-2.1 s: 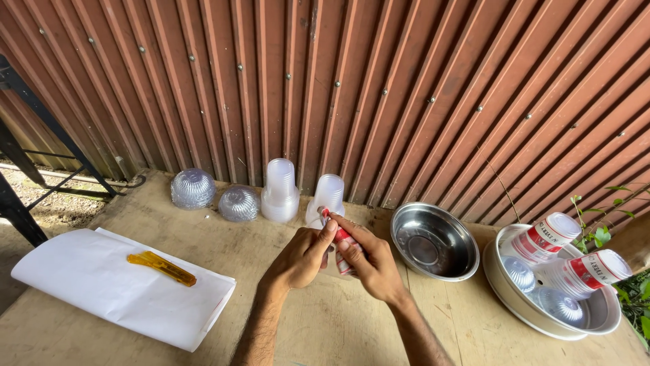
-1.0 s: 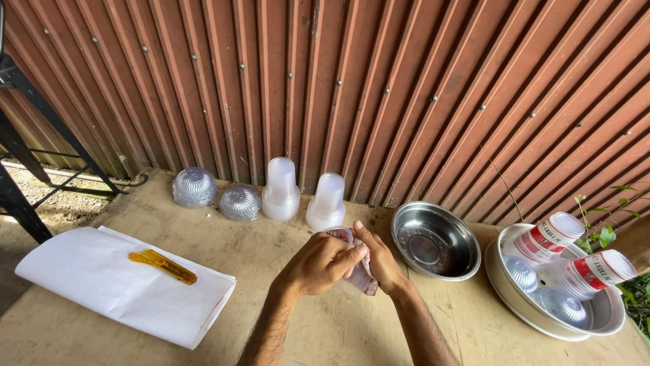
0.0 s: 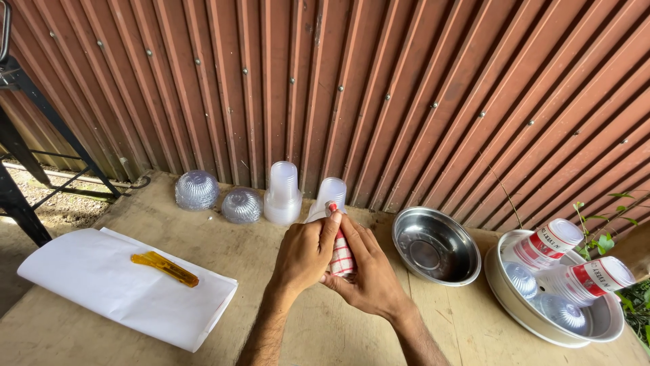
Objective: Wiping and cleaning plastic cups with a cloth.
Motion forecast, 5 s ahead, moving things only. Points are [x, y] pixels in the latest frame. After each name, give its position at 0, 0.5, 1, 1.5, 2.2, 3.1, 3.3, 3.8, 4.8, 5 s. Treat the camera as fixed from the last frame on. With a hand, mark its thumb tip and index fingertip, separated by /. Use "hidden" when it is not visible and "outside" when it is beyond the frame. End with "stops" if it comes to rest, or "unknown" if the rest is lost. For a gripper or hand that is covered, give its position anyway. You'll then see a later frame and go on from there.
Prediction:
clear plastic cup: [323, 219] [347, 275] [350, 269] [368, 258] [344, 217] [393, 270] [411, 293] [386, 272] [356, 320] [354, 312]
red and white checked cloth: [340, 249] [349, 249] [359, 241] [384, 239] [375, 233] [406, 249] [407, 255] [413, 277] [374, 300] [382, 292]
left hand: [337, 217]/[331, 241] [355, 245]/[346, 276] [329, 221]/[335, 253] [334, 246]/[369, 218] [370, 242]/[338, 217] [394, 273]/[389, 239] [417, 292]/[408, 254] [382, 275]/[372, 238] [353, 364]/[358, 299] [353, 353]/[362, 286]
right hand: [320, 279]/[337, 215] [366, 238]/[340, 219] [359, 235]/[346, 244] [365, 217]/[367, 244] [409, 216]/[386, 203] [435, 254]/[386, 241] [456, 252]/[409, 249] [421, 309]/[426, 253] [373, 321]/[364, 278] [380, 294]/[368, 266]

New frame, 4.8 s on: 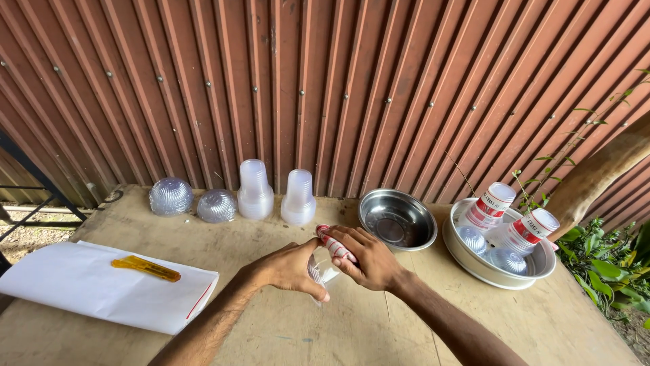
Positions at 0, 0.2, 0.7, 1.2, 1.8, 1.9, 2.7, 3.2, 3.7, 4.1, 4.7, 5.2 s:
clear plastic cup: [324, 266] [321, 260] [325, 215] [319, 192] [326, 187] [326, 187] [332, 185] [336, 190] [322, 190] [330, 218] [312, 196] [307, 182]
red and white checked cloth: [336, 246] [342, 240] [344, 195] [339, 177] [351, 179] [350, 178] [353, 173] [358, 182] [343, 188] [336, 193] [337, 198] [336, 191]
left hand: [324, 300]/[326, 253] [323, 291]/[328, 242] [342, 244]/[319, 197] [333, 215]/[302, 181] [334, 201]/[322, 176] [333, 199]/[322, 176] [349, 216]/[325, 185] [317, 188]/[316, 188] [297, 194]/[307, 208] [315, 203]/[310, 216] [284, 192]/[297, 200] [291, 180]/[295, 190]
right hand: [336, 262]/[327, 232] [339, 240]/[329, 222] [339, 193]/[337, 173] [335, 184]/[332, 164] [350, 182]/[345, 169] [347, 181]/[345, 164] [341, 172]/[349, 153] [353, 186]/[350, 175] [340, 193]/[339, 183] [359, 208]/[329, 212] [334, 200]/[322, 198] [334, 193]/[334, 173]

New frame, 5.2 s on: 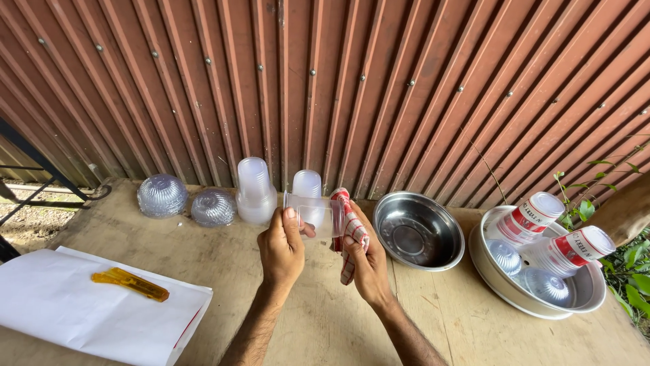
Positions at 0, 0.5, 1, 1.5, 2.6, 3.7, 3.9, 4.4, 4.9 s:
clear plastic cup: [313, 216] [303, 213] [316, 217] [306, 221] [281, 239] [238, 249] [245, 244] [273, 231] [244, 236]
red and white checked cloth: [350, 231] [340, 242] [348, 245] [353, 226] [299, 245] [262, 226] [266, 227] [262, 218] [282, 227]
left hand: [291, 213]/[298, 224] [276, 204]/[290, 218] [295, 209]/[301, 220] [326, 225]/[321, 234] [279, 234]/[287, 230] [180, 238]/[207, 257] [194, 240]/[217, 253] [259, 269]/[279, 234] [269, 292]/[260, 225]
right hand: [349, 236]/[349, 203] [346, 247]/[330, 227] [353, 233]/[343, 210] [323, 265]/[327, 230] [288, 253]/[287, 219] [266, 203]/[244, 214] [279, 201]/[245, 210] [305, 213]/[277, 203] [280, 224]/[260, 209]

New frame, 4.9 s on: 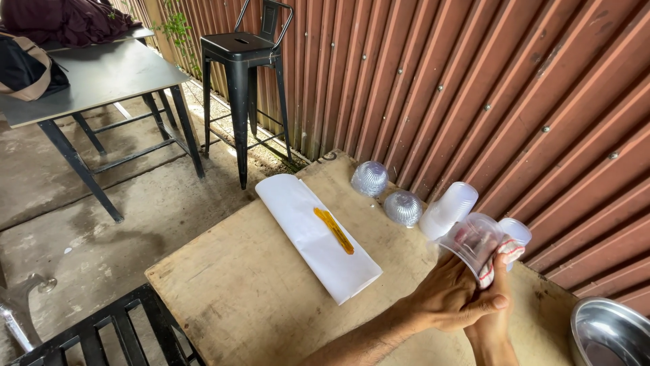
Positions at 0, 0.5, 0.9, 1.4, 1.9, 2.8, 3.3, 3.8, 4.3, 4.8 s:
clear plastic cup: [473, 244] [488, 258] [484, 273] [472, 287] [465, 286] [463, 284] [524, 307] [598, 336] outside outside
red and white checked cloth: [504, 256] [522, 253] [506, 257] [508, 268] [485, 270] [460, 264] [513, 279] [626, 321] outside outside
left hand: [504, 304]/[503, 244] [515, 313]/[509, 274] [519, 346]/[510, 271] [502, 359]/[501, 278] outside/[493, 317] [494, 361]/[474, 321] outside/[499, 332] [609, 364]/[602, 347] outside outside
right hand: [509, 253]/[484, 229] [519, 256]/[517, 245] [516, 281]/[522, 253] [479, 313]/[471, 270] [505, 276]/[481, 265] [470, 254]/[452, 265] [499, 296]/[481, 274] [578, 351]/[584, 314] outside outside

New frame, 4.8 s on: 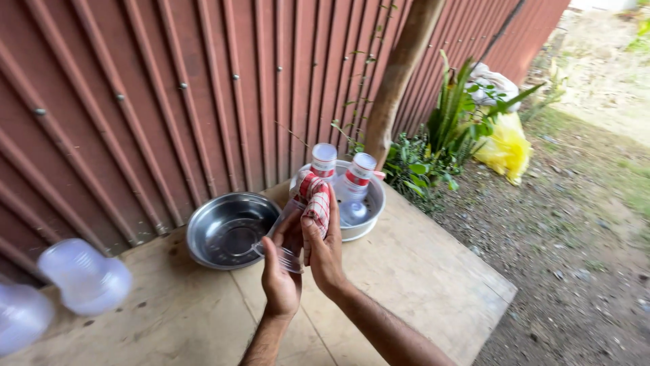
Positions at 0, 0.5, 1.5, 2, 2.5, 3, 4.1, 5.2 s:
clear plastic cup: [287, 236] [328, 224] [351, 285] [318, 293] [302, 312] [250, 326] outside outside
red and white checked cloth: [315, 206] [353, 214] [341, 237] [332, 251] [317, 272] [285, 298] [189, 354] outside
left hand: [263, 239]/[296, 210] [301, 219]/[333, 208] [336, 249]/[356, 262] [304, 252]/[300, 273] [289, 265]/[288, 283] [222, 279]/[230, 306] [137, 320]/[158, 358] outside
right hand: [308, 219]/[328, 187] [345, 230]/[332, 248] [342, 248]/[320, 240] [346, 226]/[313, 260] [301, 282]/[296, 269] [266, 305]/[261, 291] outside/[165, 358] outside

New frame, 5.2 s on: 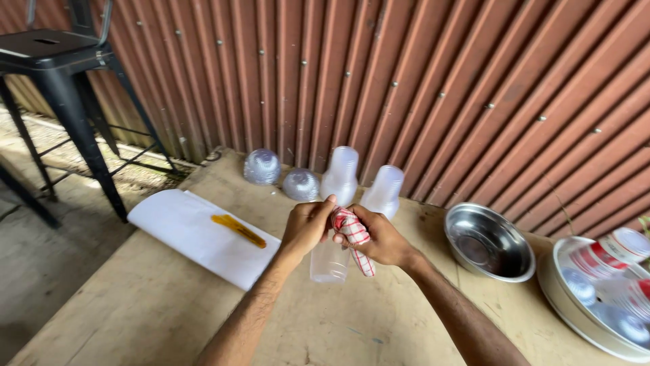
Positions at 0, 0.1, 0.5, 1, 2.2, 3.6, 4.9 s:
clear plastic cup: [330, 254] [322, 256] [283, 258] [258, 264] [226, 279] [331, 243] [433, 240]
red and white checked cloth: [353, 236] [344, 237] [305, 230] [271, 237] [235, 251] [358, 220] [463, 226]
left hand: [336, 197]/[331, 226] [325, 193]/[322, 224] [267, 188]/[267, 217] [250, 200]/[253, 227] [212, 209]/[222, 238] [316, 180]/[315, 213] [422, 185]/[425, 216]
right hand: [334, 241]/[339, 227] [326, 244]/[330, 230] [289, 235]/[293, 221] [256, 244]/[260, 230] [215, 260]/[224, 244] [340, 229]/[343, 213] [445, 224]/[450, 216]

